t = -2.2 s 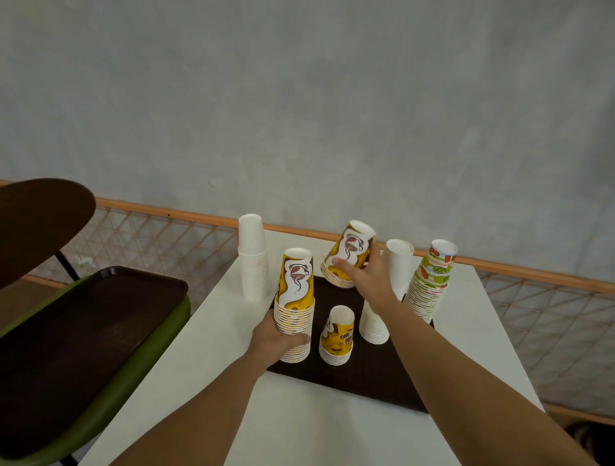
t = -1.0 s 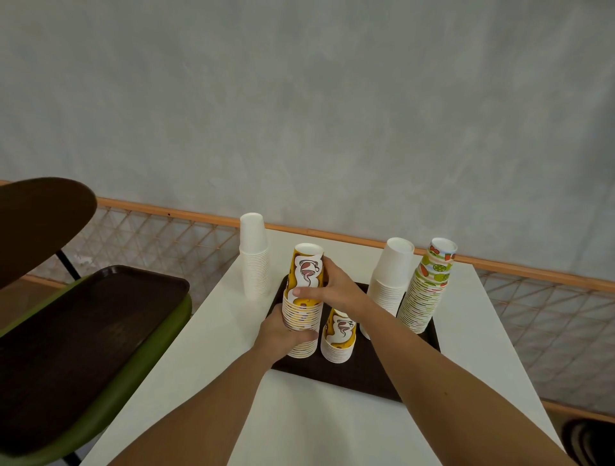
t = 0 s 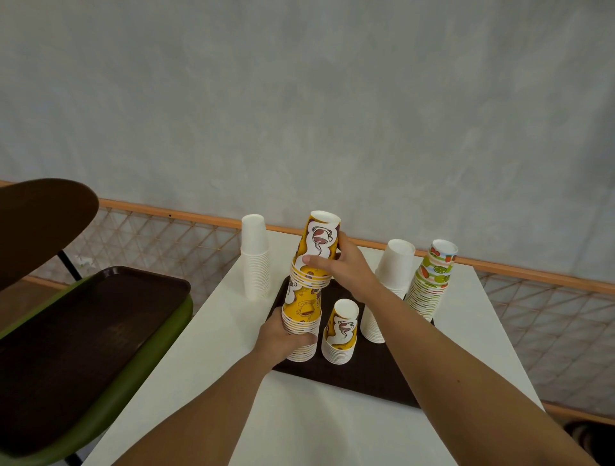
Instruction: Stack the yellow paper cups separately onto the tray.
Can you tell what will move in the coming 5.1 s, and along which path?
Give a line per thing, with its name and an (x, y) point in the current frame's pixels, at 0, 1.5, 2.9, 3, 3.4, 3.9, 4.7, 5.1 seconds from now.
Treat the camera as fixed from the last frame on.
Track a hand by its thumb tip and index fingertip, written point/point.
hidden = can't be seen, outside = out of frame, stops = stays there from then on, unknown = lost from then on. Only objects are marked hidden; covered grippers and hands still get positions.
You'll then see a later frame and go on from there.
stack of yellow paper cups: (302, 323) (303, 309) (295, 315) (296, 315) (299, 314) (300, 306) (301, 297) (299, 317)
small bunch of yellow paper cups: (317, 249) (343, 321) (343, 321) (343, 321) hidden hidden hidden hidden
small bunch of yellow paper cups: hidden hidden (345, 245) (349, 259) (343, 322) stops
left hand: (318, 336)/(296, 306) (319, 333)/(296, 306) (310, 337)/(286, 310) (311, 336)/(286, 310) (315, 337)/(292, 311) (319, 329)/(295, 302) (316, 323)/(294, 295) (314, 328)/(292, 300)
right hand: (303, 256)/(318, 233) (329, 265)/(343, 246) (332, 254)/(345, 235) (336, 269)/(350, 246) (337, 290)/(356, 265) (306, 278)/(322, 249) (291, 277)/(303, 259) (297, 258)/(308, 242)

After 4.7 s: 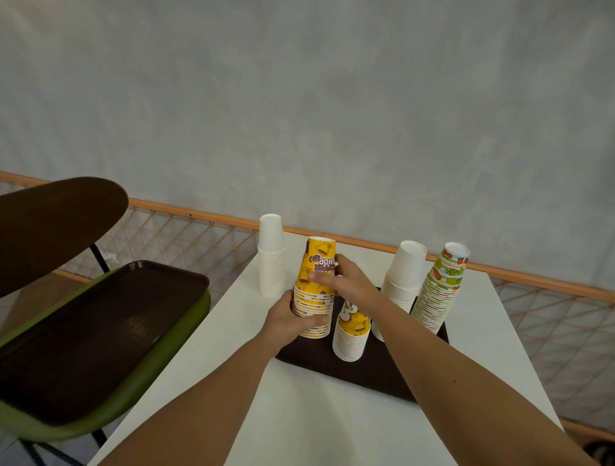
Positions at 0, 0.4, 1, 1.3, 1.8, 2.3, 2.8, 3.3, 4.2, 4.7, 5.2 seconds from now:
stack of yellow paper cups: (315, 291) (313, 310) (310, 299) (312, 297) (315, 294) (319, 288) (318, 293) (315, 303) (314, 295) (317, 284) (323, 278)
small bunch of yellow paper cups: hidden (322, 252) (362, 240) (365, 274) (357, 310) (357, 310) (357, 310) (357, 310) hidden hidden hidden
small bunch of yellow paper cups: hidden hidden hidden hidden hidden hidden hidden (337, 237) (359, 282) (359, 306) (359, 306)
left hand: (329, 316)/(309, 290) (327, 321)/(307, 294) (323, 319)/(303, 298) (325, 317)/(305, 297) (327, 314)/(307, 294) (331, 307)/(311, 286) (331, 308)/(309, 285) (329, 319)/(310, 295) (326, 314)/(306, 292) (331, 301)/(311, 281) (336, 306)/(317, 280)
right hand: (307, 271)/(318, 256) (313, 254)/(324, 240) (351, 243)/(366, 233) (352, 279)/(370, 265) (349, 265)/(373, 246) (307, 276)/(324, 254) (308, 271)/(323, 255) (325, 241)/(339, 228) (347, 288)/(368, 262) (323, 256)/(347, 228) (312, 269)/(324, 256)

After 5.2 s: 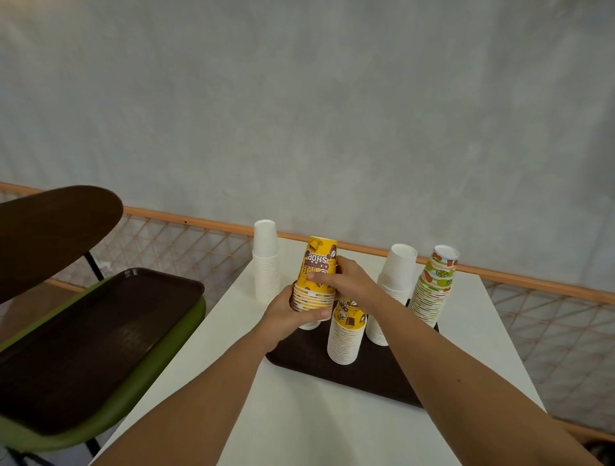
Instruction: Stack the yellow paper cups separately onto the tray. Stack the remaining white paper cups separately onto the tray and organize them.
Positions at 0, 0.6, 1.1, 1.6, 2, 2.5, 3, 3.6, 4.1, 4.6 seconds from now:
stack of yellow paper cups: (315, 282) (312, 300) (313, 285) (315, 282) (326, 253) (364, 238) (356, 283) stops
small bunch of yellow paper cups: hidden (323, 250) (363, 241) (355, 297) (356, 299) (356, 299) hidden hidden hidden hidden
left hand: (329, 309)/(311, 284) (326, 313)/(305, 285) (325, 313)/(304, 287) (328, 308)/(305, 285) (341, 278)/(322, 260) (366, 264)/(348, 237) (335, 258)/(343, 264) (305, 246)/(312, 249) (261, 258)/(253, 252) (259, 281)/(245, 266)
right hand: (305, 273)/(317, 260) (312, 254)/(321, 243) (351, 247)/(365, 237) (346, 287)/(368, 264) (341, 247)/(351, 233) (357, 243)/(368, 228) (352, 270)/(365, 252) (345, 224)/(350, 214) (278, 234)/(294, 219) (252, 239)/(283, 225)

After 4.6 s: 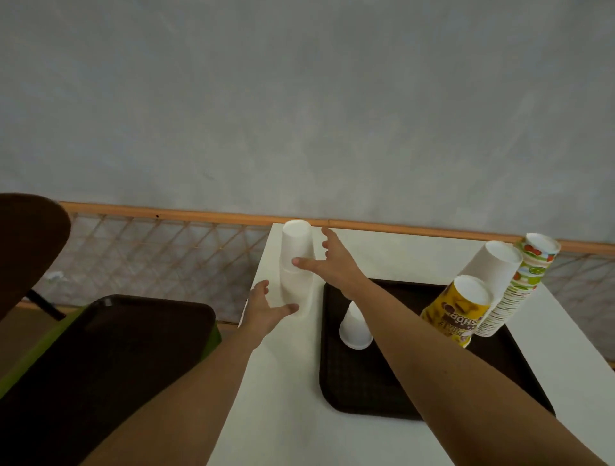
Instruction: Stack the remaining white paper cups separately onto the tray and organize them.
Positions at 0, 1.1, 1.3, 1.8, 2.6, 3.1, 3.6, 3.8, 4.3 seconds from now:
stack of white paper cups: (296, 269) (298, 276) (297, 276) (308, 300) (299, 298) (295, 298) (301, 284) (307, 284) (314, 281)
small bunch of white paper cups: hidden hidden hidden hidden hidden (324, 191) (362, 267) (363, 288) (355, 320)
left hand: (298, 304)/(268, 282) (310, 311)/(286, 288) (311, 315)/(287, 290) (324, 346)/(297, 312) (301, 347)/(290, 314) (293, 340)/(285, 308) (307, 325)/(294, 297) (314, 324)/(299, 297) (322, 320)/(307, 293)
right hand: (290, 257)/(321, 226) (287, 254)/(309, 235) (286, 253)/(309, 230) (302, 261)/(331, 229) (287, 248)/(314, 236) (312, 190)/(345, 186) (348, 270)/(384, 256) (347, 292)/(383, 275) (349, 294)/(380, 276)

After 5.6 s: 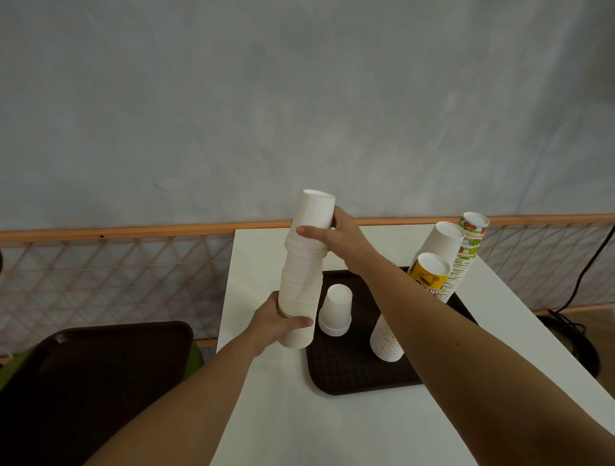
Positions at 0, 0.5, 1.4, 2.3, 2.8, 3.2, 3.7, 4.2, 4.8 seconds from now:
stack of white paper cups: (300, 298) (297, 287) (291, 279) (296, 303) (293, 292) (291, 288) (292, 288) (297, 285) (292, 306)
small bunch of white paper cups: (310, 223) (351, 199) (336, 303) (336, 303) (336, 303) hidden hidden hidden hidden
small bunch of white paper cups: hidden hidden hidden (304, 241) (337, 199) (340, 263) (336, 302) stops
right hand: (298, 227)/(314, 210) (334, 200)/(358, 190) (322, 271)/(348, 249) (290, 243)/(306, 226) (321, 201)/(346, 184) (326, 264)/(351, 245) (326, 264)/(353, 243) (291, 262)/(308, 237) (287, 254)/(303, 230)

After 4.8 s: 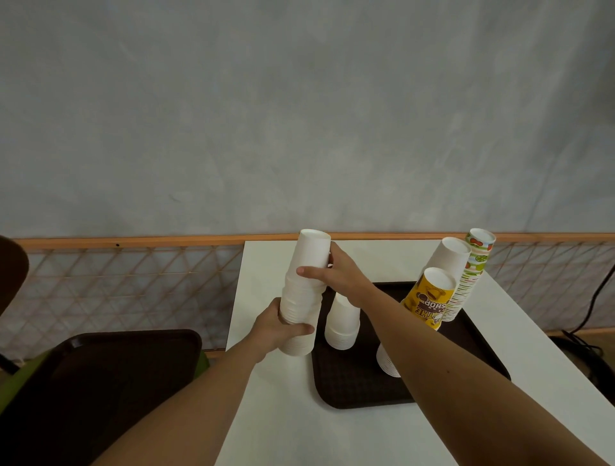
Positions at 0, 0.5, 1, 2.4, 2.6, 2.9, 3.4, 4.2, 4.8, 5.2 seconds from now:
stack of white paper cups: (300, 317) (298, 305) (298, 304) (305, 326) (305, 319) (302, 310) (303, 306) (312, 301) (309, 320) (304, 305)
small bunch of white paper cups: (308, 261) (343, 223) (350, 277) (345, 310) (345, 310) (345, 310) hidden hidden hidden hidden
small bunch of white paper cups: hidden hidden hidden (313, 272) (319, 252) (348, 234) (350, 280) (347, 309) stops
small bunch of white paper cups: hidden hidden hidden hidden hidden hidden hidden hidden (317, 260) (350, 235)
left hand: (313, 326)/(293, 300) (311, 330)/(291, 304) (310, 328)/(291, 304) (320, 327)/(301, 303) (319, 328)/(300, 304) (316, 329)/(297, 304) (316, 325)/(297, 302) (326, 318)/(307, 296) (323, 323)/(304, 297) (318, 326)/(298, 301)
right hand: (296, 265)/(312, 243) (330, 226)/(352, 209) (336, 283)/(363, 262) (302, 273)/(316, 253) (308, 255)/(323, 232) (336, 234)/(359, 217) (337, 284)/(360, 262) (303, 287)/(317, 262) (309, 264)/(321, 247) (341, 237)/(361, 222)

